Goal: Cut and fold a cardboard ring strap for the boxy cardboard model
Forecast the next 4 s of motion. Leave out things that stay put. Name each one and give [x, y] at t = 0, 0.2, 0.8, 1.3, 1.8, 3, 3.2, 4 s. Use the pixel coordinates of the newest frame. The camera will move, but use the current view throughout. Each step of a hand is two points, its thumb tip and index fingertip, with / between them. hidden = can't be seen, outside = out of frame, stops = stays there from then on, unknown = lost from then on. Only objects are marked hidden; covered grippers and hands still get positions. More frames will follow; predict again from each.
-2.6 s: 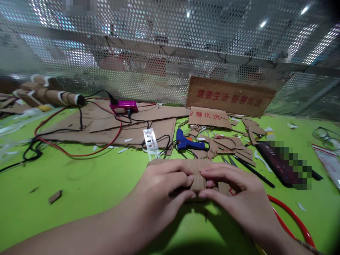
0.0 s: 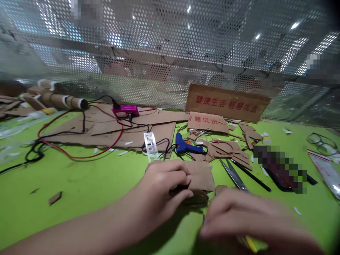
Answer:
left hand: [190, 185]/[189, 195] [190, 186]/[190, 196] [189, 183]/[186, 195] [190, 182]/[183, 193] [189, 182]/[186, 191] [193, 185]/[193, 186] [192, 185]/[195, 186] [188, 183]/[186, 184]

